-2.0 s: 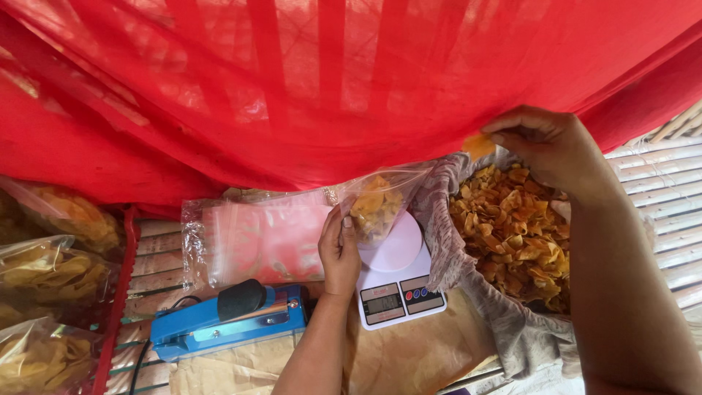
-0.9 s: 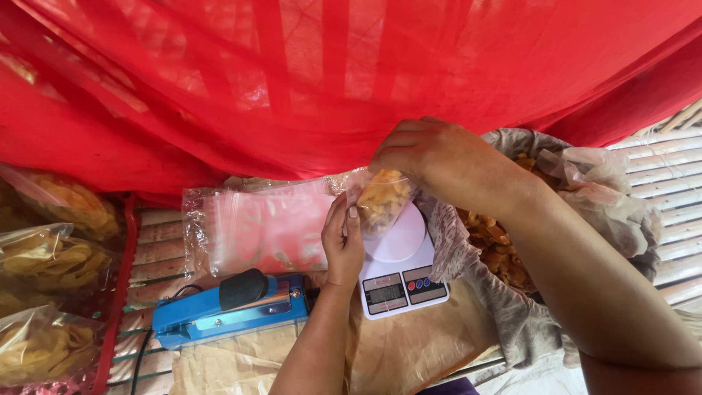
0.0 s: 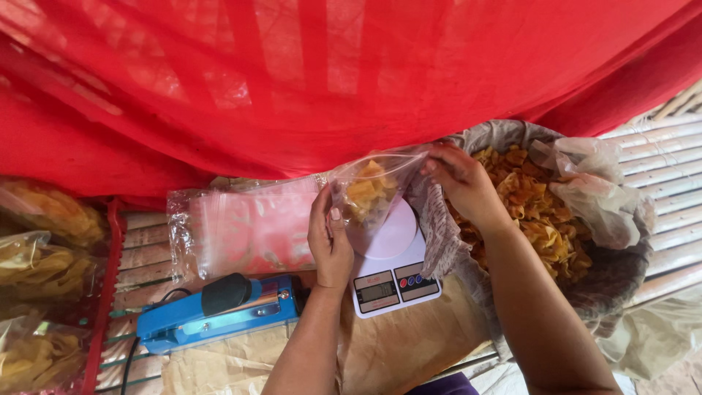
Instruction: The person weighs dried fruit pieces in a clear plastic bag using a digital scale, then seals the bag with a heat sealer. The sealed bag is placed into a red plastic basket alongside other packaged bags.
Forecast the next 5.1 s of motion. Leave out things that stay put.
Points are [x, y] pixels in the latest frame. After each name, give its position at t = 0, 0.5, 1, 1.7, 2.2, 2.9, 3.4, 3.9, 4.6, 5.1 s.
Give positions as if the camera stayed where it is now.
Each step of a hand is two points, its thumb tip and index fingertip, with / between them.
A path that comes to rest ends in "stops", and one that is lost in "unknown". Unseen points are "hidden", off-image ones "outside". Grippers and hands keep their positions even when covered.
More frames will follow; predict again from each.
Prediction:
dried fruit chip: hidden hidden hidden hidden hidden hidden [468, 207] [441, 132] hidden hidden
left hand: [336, 209]/[329, 185] [347, 215]/[350, 194] [344, 214]/[344, 192] [343, 209]/[336, 185] stops
right hand: [429, 166]/[422, 155] [415, 184]/[408, 175] [410, 186]/[406, 188] [477, 174]/[471, 165] [517, 219]/[506, 209] [493, 202]/[493, 201] [481, 210]/[480, 205] [471, 133]/[468, 122] [490, 218]/[486, 215] [490, 237]/[484, 219]

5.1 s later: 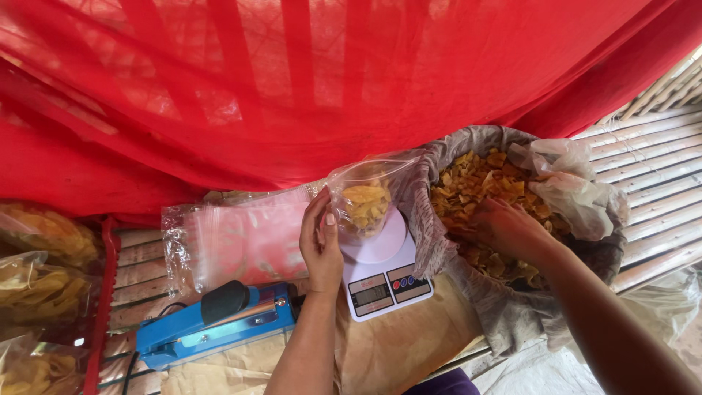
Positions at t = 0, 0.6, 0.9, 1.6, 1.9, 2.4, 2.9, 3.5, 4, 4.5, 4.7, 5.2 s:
dried fruit chip: hidden [485, 198] [442, 139] [421, 128] [455, 162] hidden hidden hidden hidden hidden hidden hidden
dried fruit chip: hidden hidden hidden hidden hidden [495, 159] [487, 133] [381, 155] hidden hidden hidden hidden
right hand: [476, 236]/[469, 220] [490, 194]/[481, 187] [457, 138]/[448, 131] [436, 127]/[427, 118] [477, 153]/[472, 148] [501, 161]/[504, 151] [493, 130]/[492, 122] [391, 156]/[379, 146] [452, 125]/[441, 119] [467, 179]/[483, 165] [474, 192]/[476, 173] [499, 176]/[491, 167]

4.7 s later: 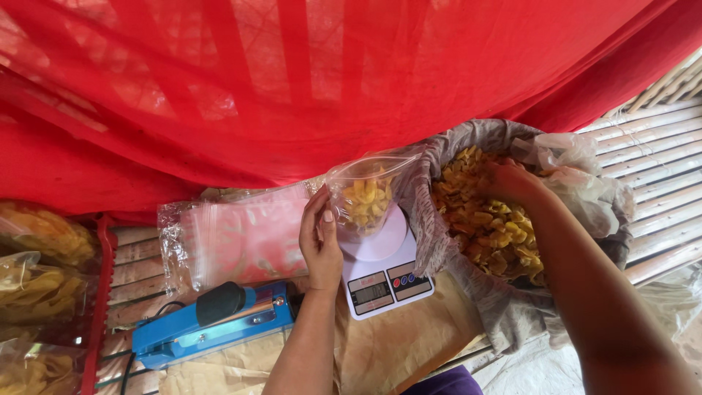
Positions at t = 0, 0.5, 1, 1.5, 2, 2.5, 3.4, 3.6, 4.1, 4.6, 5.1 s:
dried fruit chip: hidden hidden [470, 138] [369, 164] hidden hidden hidden hidden hidden hidden hidden
dried fruit chip: hidden hidden hidden hidden hidden hidden [388, 147] [379, 165] hidden hidden hidden
right hand: [476, 188]/[478, 168] [502, 172]/[494, 162] [486, 143]/[481, 130] [388, 159]/[373, 143] [483, 213]/[483, 187] [486, 225]/[492, 218] [401, 143]/[404, 129] [405, 140]/[407, 124] [496, 239]/[492, 191] [520, 173]/[511, 168] [510, 202]/[505, 182]

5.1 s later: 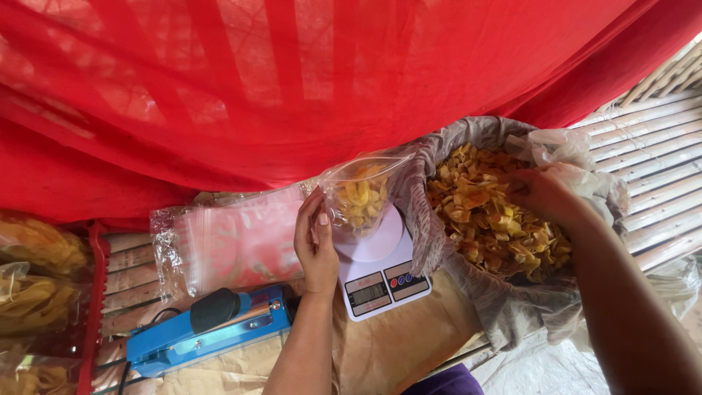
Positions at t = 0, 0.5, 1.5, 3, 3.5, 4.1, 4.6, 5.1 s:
dried fruit chip: hidden [472, 191] [375, 165] hidden hidden hidden hidden hidden
left hand: [324, 213]/[321, 194] [323, 214]/[321, 194] [324, 213]/[322, 195] [328, 213]/[323, 195] [331, 215]/[328, 195] [329, 217]/[327, 200] [332, 219]/[329, 203] [340, 216]/[338, 200]
right hand: [507, 200]/[501, 180] [480, 195]/[481, 187] [420, 131]/[415, 120] [367, 163]/[361, 151] [414, 179]/[406, 169] [402, 192]/[395, 180] [418, 189]/[405, 186] [490, 187]/[493, 175]

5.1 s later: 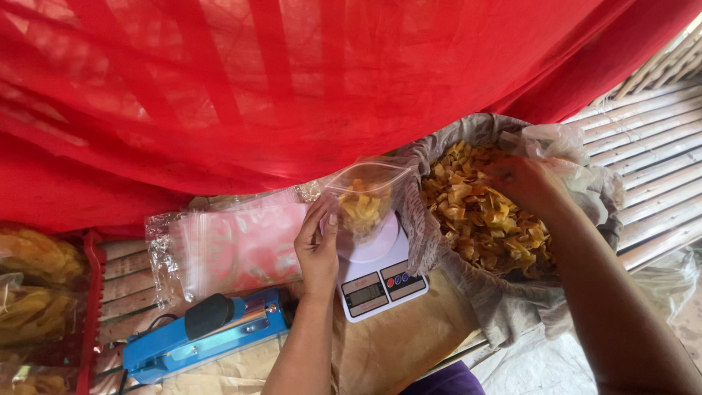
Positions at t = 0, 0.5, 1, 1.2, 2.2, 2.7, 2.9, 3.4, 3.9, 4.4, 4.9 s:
dried fruit chip: hidden hidden hidden [496, 173] [378, 179] stops
dried fruit chip: hidden hidden hidden hidden hidden [474, 155] [413, 143] hidden hidden hidden hidden
dried fruit chip: hidden hidden hidden hidden hidden hidden hidden hidden hidden [480, 191] [401, 144]
right hand: [485, 182]/[488, 171] [510, 181]/[507, 174] [498, 184]/[500, 173] [505, 172]/[502, 165] [498, 169]/[499, 168] [499, 160]/[496, 149] [447, 143]/[440, 130] [456, 135]/[454, 125] [495, 199]/[486, 192] [488, 190]/[486, 184] [421, 142]/[415, 135]

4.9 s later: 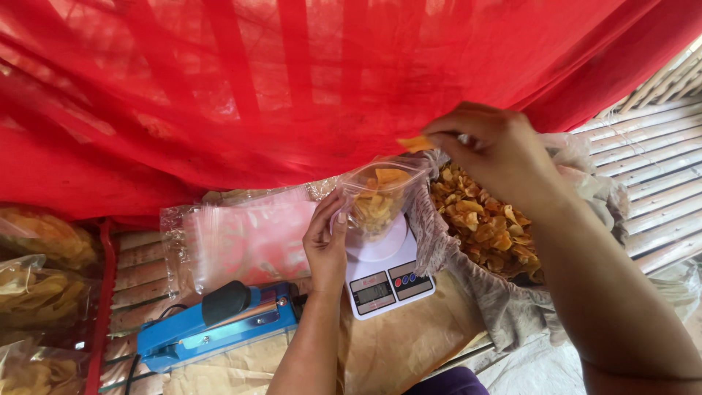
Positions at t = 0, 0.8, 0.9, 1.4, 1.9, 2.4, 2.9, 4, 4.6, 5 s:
dried fruit chip: hidden [468, 195] [464, 169] [381, 175] hidden hidden hidden hidden hidden hidden
dried fruit chip: hidden hidden hidden hidden hidden hidden [455, 143] [378, 174] hidden hidden
dried fruit chip: hidden hidden hidden hidden hidden hidden hidden hidden [439, 139] [380, 173]
right hand: [436, 141]/[429, 134] [478, 192]/[478, 189] [483, 169]/[480, 163] [399, 163]/[392, 151] [477, 191]/[474, 174] [498, 181]/[494, 175] [473, 137]/[466, 126] [493, 198]/[494, 180] [457, 137]/[455, 130] [464, 156]/[457, 150]

